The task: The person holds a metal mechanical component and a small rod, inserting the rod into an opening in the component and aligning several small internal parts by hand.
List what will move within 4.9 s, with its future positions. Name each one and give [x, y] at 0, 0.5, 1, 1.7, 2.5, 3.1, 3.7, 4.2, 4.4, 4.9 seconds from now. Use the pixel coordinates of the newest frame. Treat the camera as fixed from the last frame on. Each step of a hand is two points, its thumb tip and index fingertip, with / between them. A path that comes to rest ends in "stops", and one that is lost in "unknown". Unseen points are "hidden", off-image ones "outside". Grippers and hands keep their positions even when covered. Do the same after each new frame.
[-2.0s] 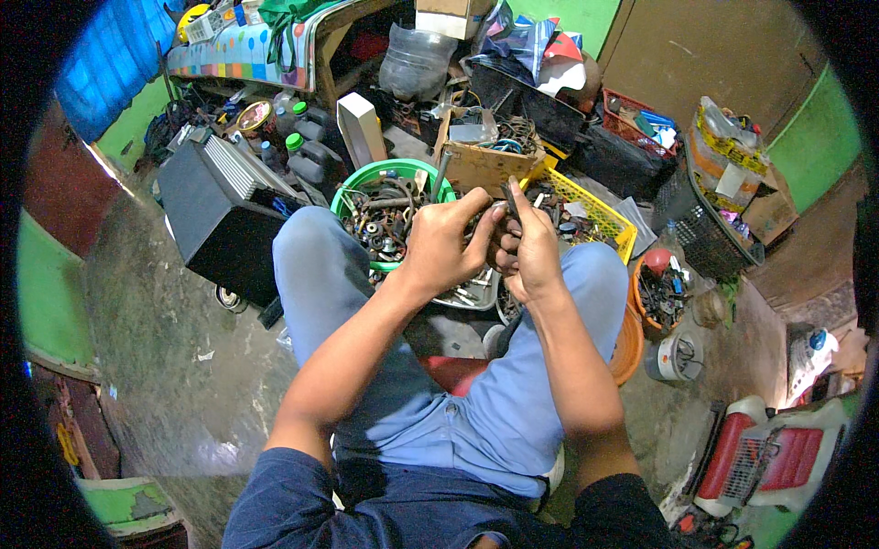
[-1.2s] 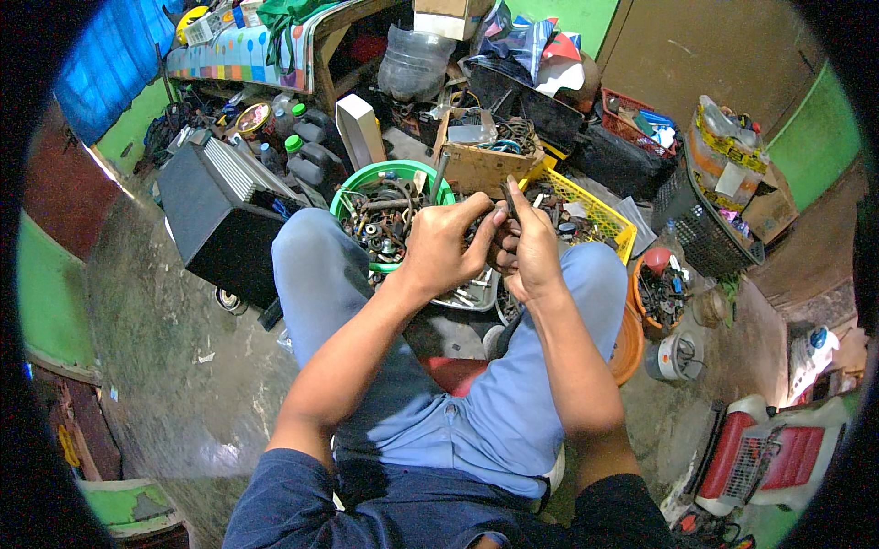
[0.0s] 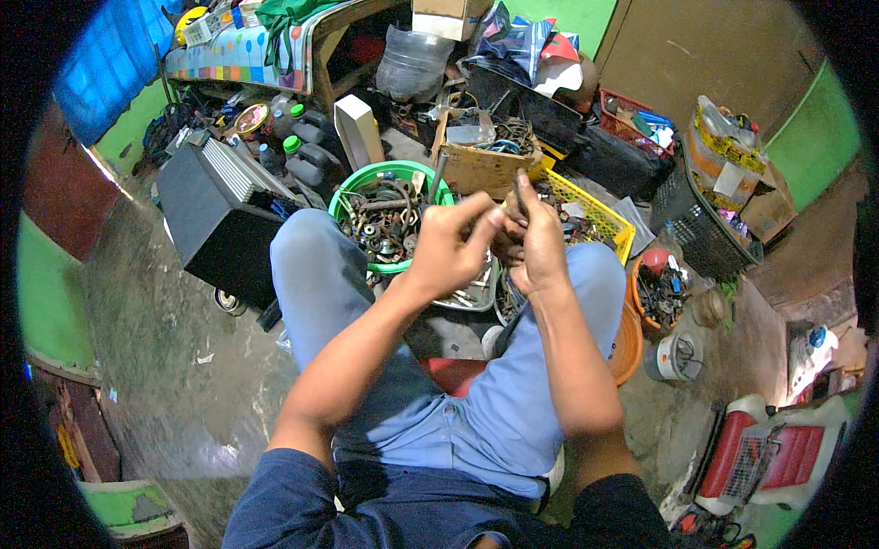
metal and white ceramic spark plug: [500, 209] [484, 215] [484, 219] [486, 200] [485, 195] [488, 208] stops
dark folded sandpaper piece: [521, 200] [538, 214] [539, 216] [534, 211] [515, 200] [512, 203] [514, 204] [528, 198] [528, 199] [524, 215]
left hand: [498, 214]/[492, 215] [478, 205]/[489, 228] [477, 209]/[490, 224] [479, 198]/[490, 208] [479, 194]/[488, 210] [489, 211]/[488, 216] stops
right hand: [529, 175]/[515, 204] [553, 184]/[537, 229] [556, 187]/[536, 232] [552, 186]/[533, 231] [514, 188]/[502, 200] [503, 189]/[504, 210] [503, 191]/[502, 210] [515, 185]/[515, 200] [520, 192]/[516, 199] [512, 208]/[517, 209]

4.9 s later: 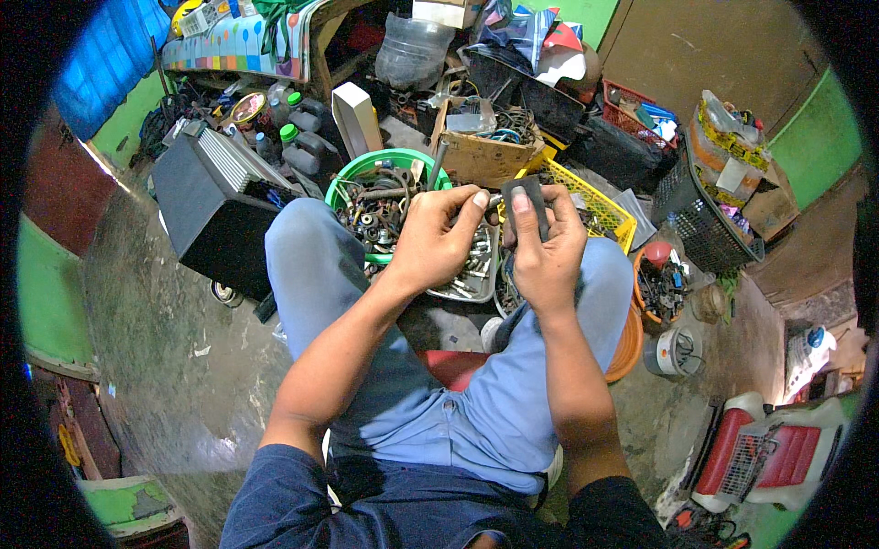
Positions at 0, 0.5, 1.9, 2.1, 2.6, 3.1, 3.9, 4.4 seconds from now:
metal and white ceramic spark plug: [492, 200] [500, 208] [498, 203] [500, 204] [499, 209] [504, 208] [466, 185] [463, 175]
dark folded sandpaper piece: [526, 206] [534, 205] [529, 206] [531, 209] [548, 208] [535, 208] [517, 194] [528, 196]
left hand: [484, 197]/[482, 211] [498, 214]/[490, 220] [494, 204]/[488, 215] [499, 213]/[491, 225] [498, 207]/[491, 217] [494, 206]/[488, 221] [456, 174]/[456, 166] [451, 167]/[453, 166]
right hand: [514, 198]/[519, 199] [516, 194]/[524, 201] [515, 195]/[524, 206] [519, 193]/[527, 206] [540, 193]/[549, 206] [520, 196]/[531, 205] [533, 178]/[524, 172] [512, 188]/[519, 166]

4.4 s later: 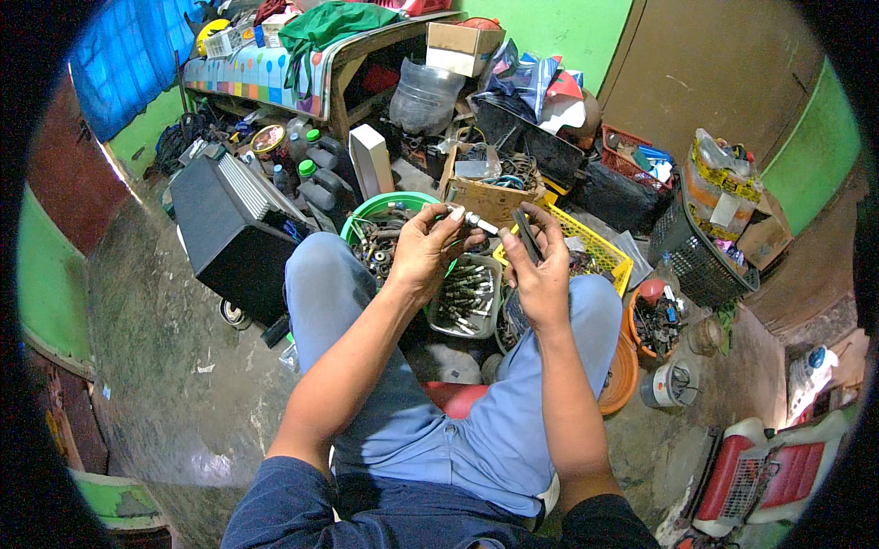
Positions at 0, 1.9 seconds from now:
metal and white ceramic spark plug: [471, 218] [487, 234]
left hand: [461, 211]/[462, 210] [485, 235]/[484, 234]

